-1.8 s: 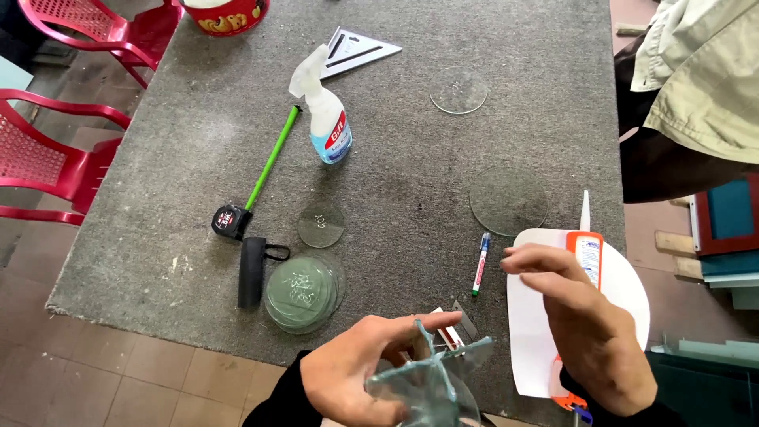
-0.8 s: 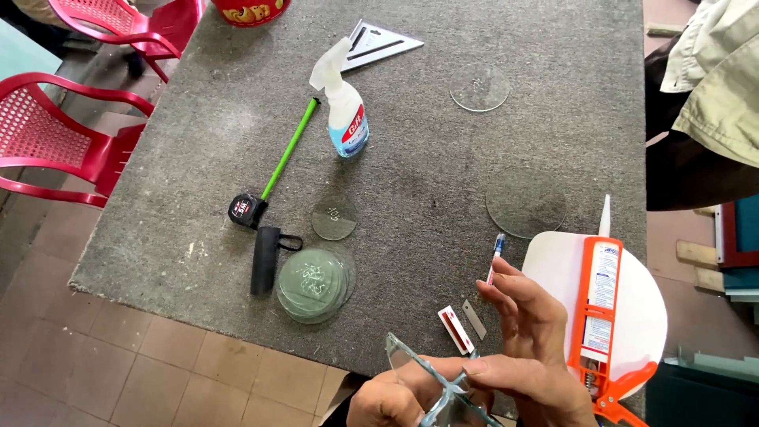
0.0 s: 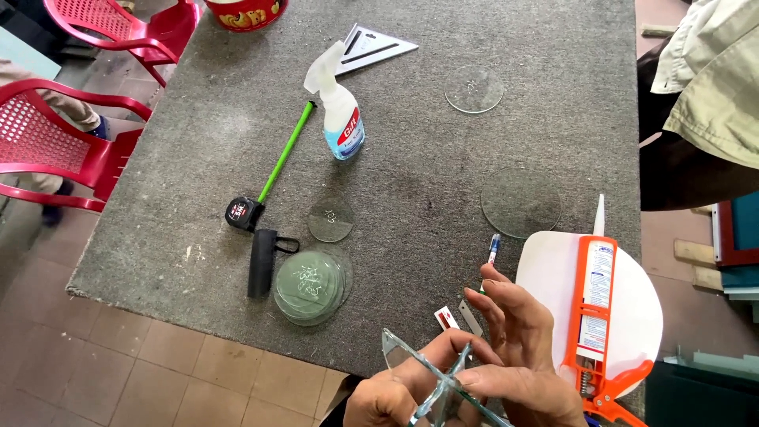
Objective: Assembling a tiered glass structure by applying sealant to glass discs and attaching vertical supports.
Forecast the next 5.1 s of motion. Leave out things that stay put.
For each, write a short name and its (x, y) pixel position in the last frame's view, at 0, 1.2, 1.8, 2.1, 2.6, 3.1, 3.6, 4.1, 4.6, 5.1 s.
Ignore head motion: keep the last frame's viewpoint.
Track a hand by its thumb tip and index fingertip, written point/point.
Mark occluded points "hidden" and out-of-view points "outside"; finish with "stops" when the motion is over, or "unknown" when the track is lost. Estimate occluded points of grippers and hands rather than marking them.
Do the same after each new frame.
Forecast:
cross-shaped glass support with attached disc: (446, 389) (435, 354) (431, 361) (434, 364) (434, 369) (439, 370) (435, 356) (393, 296) (401, 270) (395, 281)
left hand: outside/(483, 360) (433, 371)/(440, 305) (422, 350)/(421, 296) (440, 377)/(424, 294) (430, 390)/(426, 289) (428, 385)/(432, 285) (424, 375)/(416, 280) (409, 298)/(375, 259) (420, 283)/(393, 253) (392, 351)/(392, 314)
right hand: (469, 392)/(493, 291) (549, 344)/(582, 313) (481, 330)/(484, 322) (498, 333)/(577, 323) (476, 374)/(485, 413) (473, 386)/(470, 396) (494, 395)/(487, 372) (499, 357)/(537, 324) (483, 349)/(532, 336) (501, 389)/(518, 369)

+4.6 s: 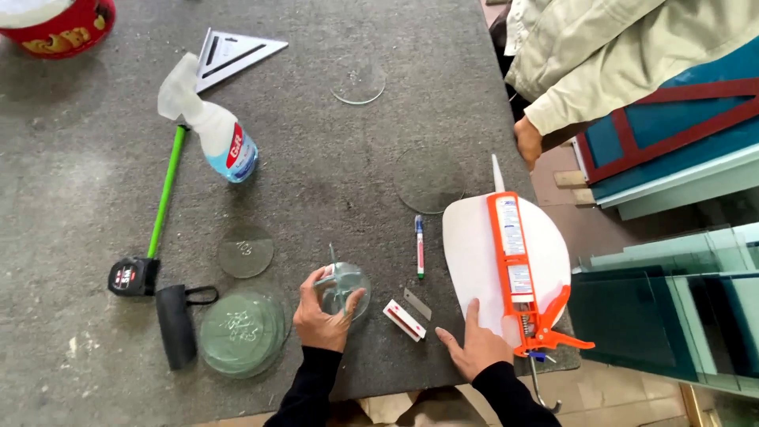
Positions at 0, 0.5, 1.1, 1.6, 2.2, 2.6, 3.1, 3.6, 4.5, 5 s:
cross-shaped glass support with attached disc: (339, 286) (336, 298) (336, 298) (336, 298) (336, 298) (334, 299) (342, 295) (365, 300) (501, 304) (557, 282)
orange caulking gun: (514, 261) (514, 261) (517, 260) (531, 272) (530, 287) stops
left hand: (362, 293)/(325, 272) (354, 371)/(343, 334) (488, 346)/(471, 306) (486, 351)/(463, 316) (328, 333)/(304, 304) (335, 305)/(332, 274) (334, 304)/(337, 282) (354, 306)/(356, 316) (491, 302)/(493, 327) (425, 244)/(425, 252)
right hand: (438, 331)/(476, 302) (464, 362)/(473, 337) (506, 322)/(542, 296) (511, 302)/(554, 270) (508, 319)/(548, 290) (445, 330)/(473, 297) (445, 325)/(481, 319) (420, 335)/(432, 295) (490, 328)/(507, 281) (532, 284)/(540, 275)

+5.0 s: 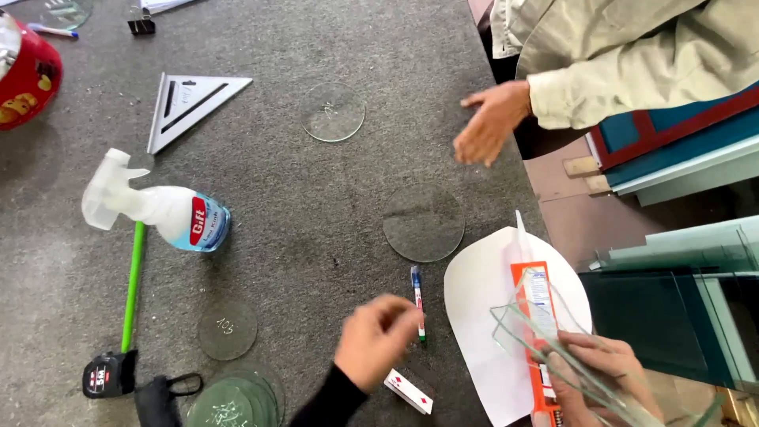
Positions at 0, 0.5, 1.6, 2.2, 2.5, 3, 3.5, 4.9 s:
cross-shaped glass support with attached disc: (581, 362) (611, 363) (472, 317) (353, 312) (331, 300) (343, 302) (353, 293) (342, 291)
large clear glass disc: (423, 223) (424, 219) (344, 297) stops
left hand: (421, 318)/(421, 324) (394, 214)/(382, 214) (308, 312)/(298, 300) (308, 323)/(303, 299) (321, 301)/(320, 295) (309, 303)/(307, 316) (327, 310)/(320, 303) (323, 302)/(325, 302)
right hand: (550, 361)/(559, 347) (605, 366)/(582, 362) (447, 319)/(451, 308) (349, 315)/(353, 300) (316, 323)/(319, 293) (352, 299)/(354, 294) (371, 292)/(365, 295) (360, 296)/(361, 304)

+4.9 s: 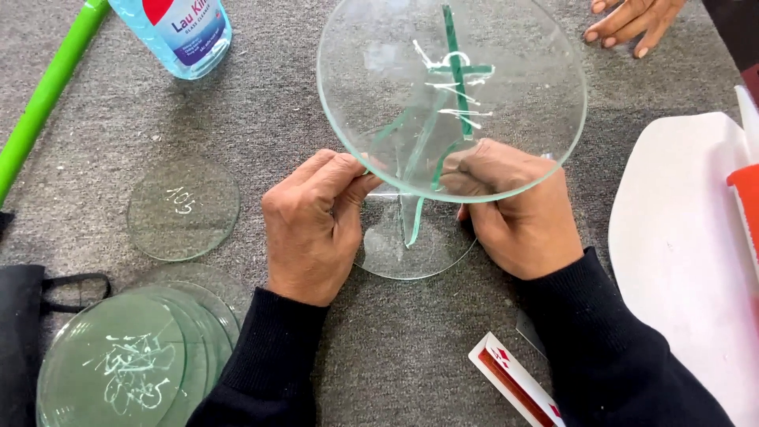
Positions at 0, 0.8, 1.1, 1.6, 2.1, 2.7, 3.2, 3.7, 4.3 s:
cross-shaped glass support with attached disc: (433, 130) (435, 131) (444, 138) (467, 136) (467, 138) (456, 126) (453, 128) stops
right hand: (454, 172)/(450, 195) (449, 171)/(436, 176) (462, 179)/(442, 182) (468, 185)/(456, 189) (454, 169)/(450, 186) (449, 171)/(442, 185) (452, 170)/(444, 190) (453, 169)/(442, 190) (473, 186)/(458, 211)

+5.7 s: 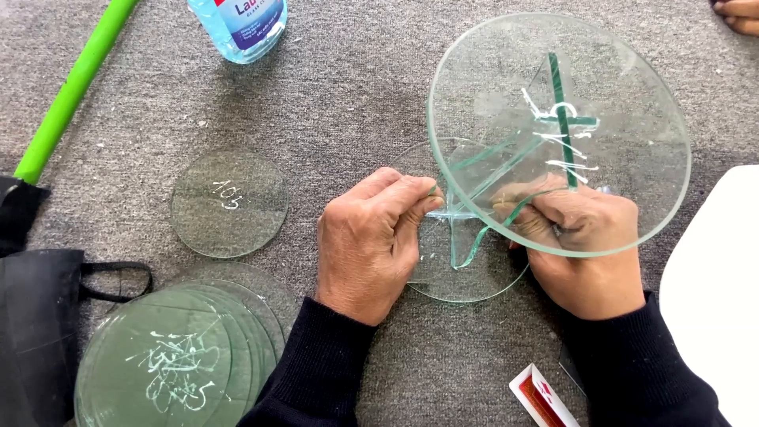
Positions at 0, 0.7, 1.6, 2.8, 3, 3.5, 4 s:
cross-shaped glass support with attached disc: (516, 160) (508, 166) (507, 167) (504, 170) stops
left hand: (435, 195)/(436, 191) (430, 193)/(435, 171) (430, 192)/(432, 193) stops
right hand: (512, 202)/(500, 218) (525, 200)/(518, 196) (519, 212)/(507, 197) (512, 209)/(503, 204) stops

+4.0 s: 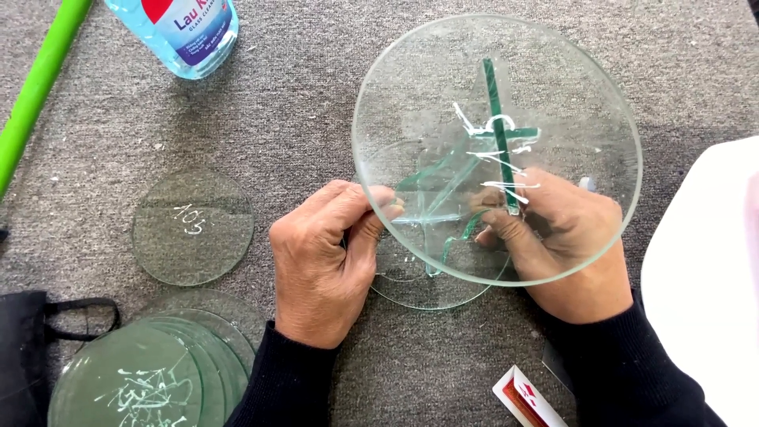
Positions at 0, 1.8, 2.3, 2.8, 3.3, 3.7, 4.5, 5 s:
cross-shaped glass support with attached disc: (467, 172) (454, 180) (470, 194) (470, 195) (475, 204) (513, 260) (494, 218) (506, 235)
left hand: (391, 202)/(398, 203) outside (373, 248)/(364, 203) (378, 210)/(374, 193) (382, 209)/(373, 196) (373, 176)/(376, 194) (372, 202)/(380, 200) (369, 199)/(377, 196)
right hand: (486, 203)/(477, 206) outside (538, 267)/(552, 249) (546, 239)/(508, 213) (534, 253)/(504, 237) (544, 331)/(531, 295) (535, 313)/(509, 253) (553, 302)/(515, 261)

